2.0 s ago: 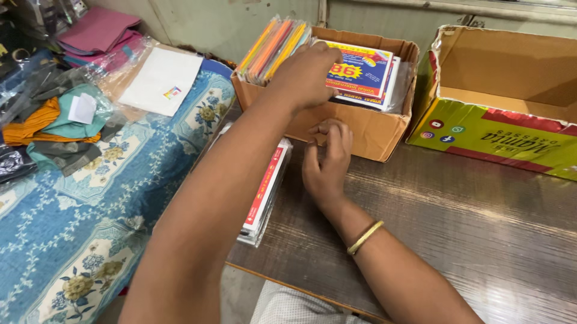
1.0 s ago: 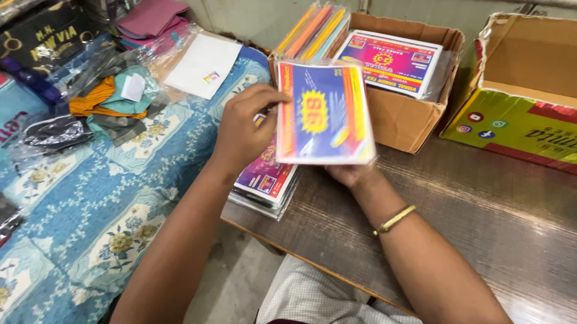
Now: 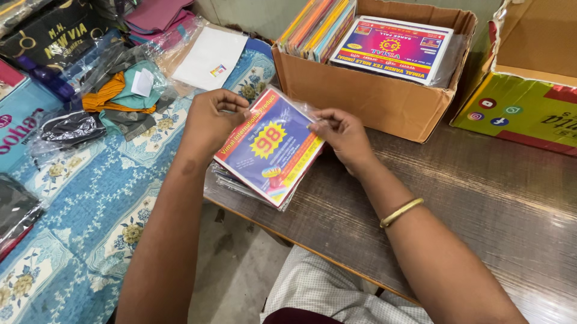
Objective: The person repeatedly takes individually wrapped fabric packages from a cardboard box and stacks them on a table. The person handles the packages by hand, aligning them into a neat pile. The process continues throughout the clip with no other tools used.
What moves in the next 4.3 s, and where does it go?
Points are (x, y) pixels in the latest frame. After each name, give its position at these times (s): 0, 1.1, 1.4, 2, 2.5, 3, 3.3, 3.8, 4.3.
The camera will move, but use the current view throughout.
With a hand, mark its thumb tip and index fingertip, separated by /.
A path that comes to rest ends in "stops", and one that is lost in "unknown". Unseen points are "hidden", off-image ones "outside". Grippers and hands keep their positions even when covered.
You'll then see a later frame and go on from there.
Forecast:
blue '98' fabric packet: (271, 144) (269, 135) (268, 139) (267, 140) (284, 133) (284, 133) (284, 133) hidden hidden
pink Vimal packet with light blue fabric: (337, 29) (337, 29) (337, 29) (337, 29) (337, 29) (347, 16) (319, 1) (277, 133) (261, 134)
left hand: (249, 114)/(246, 106) (250, 122)/(246, 111) (255, 136)/(251, 115) (252, 137)/(252, 122) (289, 62)/(290, 54) (333, 39)/(328, 33) (257, 17)/(256, 24) (229, 135)/(233, 139) (212, 137)/(211, 145)
right hand: (311, 125)/(310, 115) (318, 127)/(327, 105) (317, 135)/(321, 103) (315, 135)/(314, 112) (333, 121)/(334, 112) (330, 125)/(331, 117) (328, 115)/(322, 114) (327, 109)/(322, 106) (323, 116)/(323, 99)

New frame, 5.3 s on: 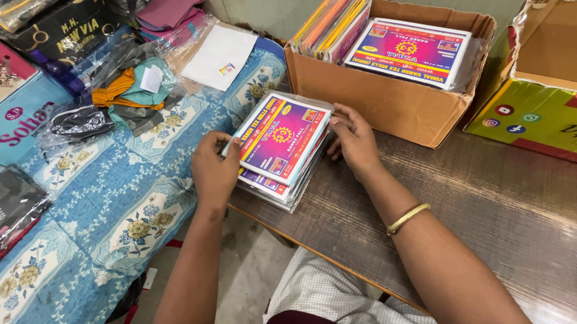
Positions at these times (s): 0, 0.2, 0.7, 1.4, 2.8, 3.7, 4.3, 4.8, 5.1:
pink Vimal packet with light blue fabric: (281, 136) (282, 137) (284, 138) (283, 136) (283, 140) (281, 139) (292, 138) stops
left hand: (235, 140)/(230, 142) (230, 136)/(231, 138) (223, 136)/(232, 143) (229, 136)/(236, 134) (232, 140)/(237, 136) (205, 128)/(238, 128) (234, 113)/(271, 113) (233, 116)/(267, 113) (241, 120)/(268, 112)
right hand: (335, 121)/(335, 107) (335, 120)/(334, 111) (340, 117)/(338, 109) (322, 135)/(335, 103) (325, 129)/(336, 103) (332, 114)/(342, 103) (330, 127)/(352, 118) (329, 131)/(351, 121) (328, 131)/(351, 119)

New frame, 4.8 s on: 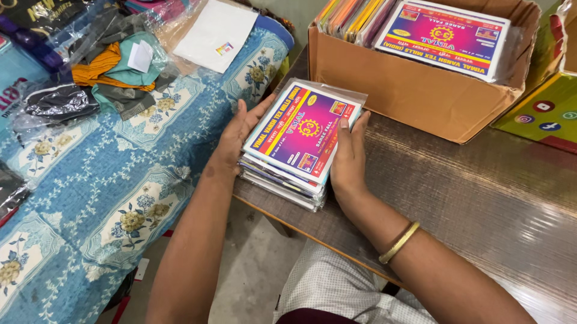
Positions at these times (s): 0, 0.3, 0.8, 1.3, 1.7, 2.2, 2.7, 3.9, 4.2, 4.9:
left hand: (242, 102)/(275, 99) (252, 106)/(277, 98) (248, 118)/(264, 101) (260, 154)/(254, 123) (260, 155)/(251, 126) (254, 153)/(248, 131) (253, 153)/(248, 133) (303, 176)/(288, 158) (331, 190)/(323, 170) (219, 142)/(221, 126)
right hand: (346, 121)/(365, 111) (345, 122)/(366, 109) (382, 96)/(367, 87) (376, 97)/(366, 90) (372, 99)/(362, 92) (347, 114)/(362, 91) (347, 115)/(363, 93) (361, 89)/(342, 91) (359, 90)/(339, 91) (354, 113)/(353, 92)

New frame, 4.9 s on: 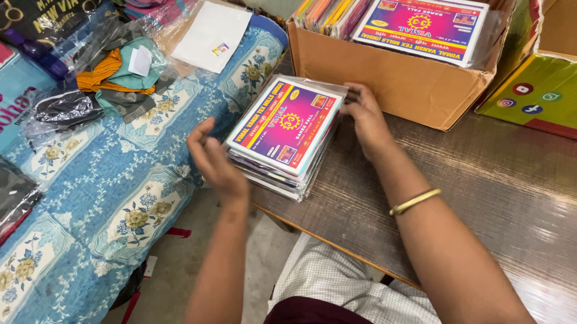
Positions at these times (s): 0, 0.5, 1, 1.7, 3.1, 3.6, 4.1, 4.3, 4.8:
left hand: (208, 139)/(211, 123) (217, 103)/(257, 104) (238, 111)/(264, 104) (208, 108)/(240, 99) (253, 130)/(252, 115) (272, 143)/(273, 124) (288, 170)/(282, 148) (290, 168)/(283, 163) (287, 165)/(279, 164)
right hand: (345, 106)/(344, 85) (340, 135)/(348, 121) (324, 139)/(344, 122) (354, 119)/(352, 117) (331, 127)/(334, 135) (357, 85)/(335, 87) (343, 79)/(318, 89) (337, 92)/(327, 94) (334, 98)/(323, 93)

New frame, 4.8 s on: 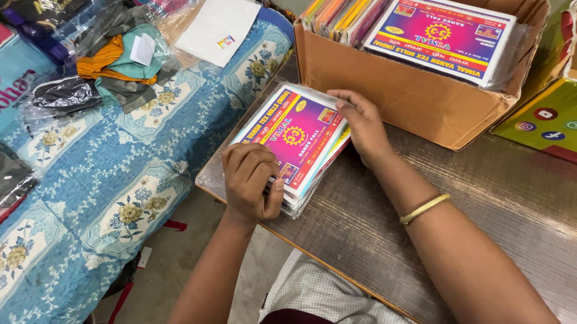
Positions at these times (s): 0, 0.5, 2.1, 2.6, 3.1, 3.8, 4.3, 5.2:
pink Vimal packet with white edges: (439, 35) (439, 35) (439, 35) (439, 35) (428, 35) (460, 21) (465, 108) (387, 132)
left hand: (285, 176)/(277, 173) (245, 148)/(249, 155) unknown
right hand: (340, 104)/(328, 98) (327, 100)/(331, 110) (364, 92)/(343, 99) (365, 107)/(358, 98) (350, 109)/(354, 108) (352, 106)/(363, 84) (409, 137)/(396, 114) (344, 152)/(346, 124)

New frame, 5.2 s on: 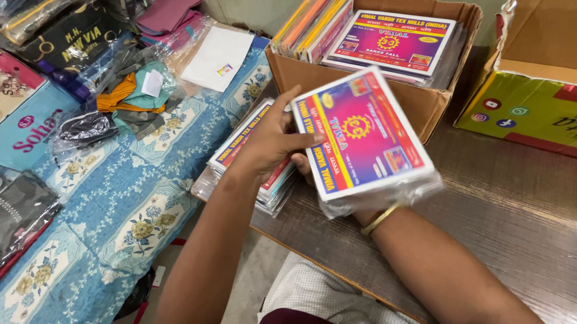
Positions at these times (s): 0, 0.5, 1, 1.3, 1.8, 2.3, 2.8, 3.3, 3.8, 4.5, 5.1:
pink Vimal packet with white edges: (362, 135) (281, 105) (285, 115) (275, 125) (273, 141) (273, 142) stops
left hand: (318, 140)/(297, 94) (259, 154)/(242, 128) (264, 163)/(249, 141) (246, 156)/(222, 135) (240, 165)/(218, 148) (236, 164)/(218, 148) (226, 162)/(222, 148) (218, 161)/(223, 146) (214, 161)/(223, 147) (216, 160)/(222, 150) (205, 142)/(203, 131)
right hand: (322, 155)/(321, 130) (325, 119)/(319, 122) (349, 98)/(334, 103) (337, 103)/(328, 102) (332, 107)/(322, 117) (330, 107)/(319, 106) (332, 96)/(314, 101) (340, 142)/(319, 108) (333, 136)/(318, 112) (333, 137)/(315, 108) (341, 122)/(320, 104)

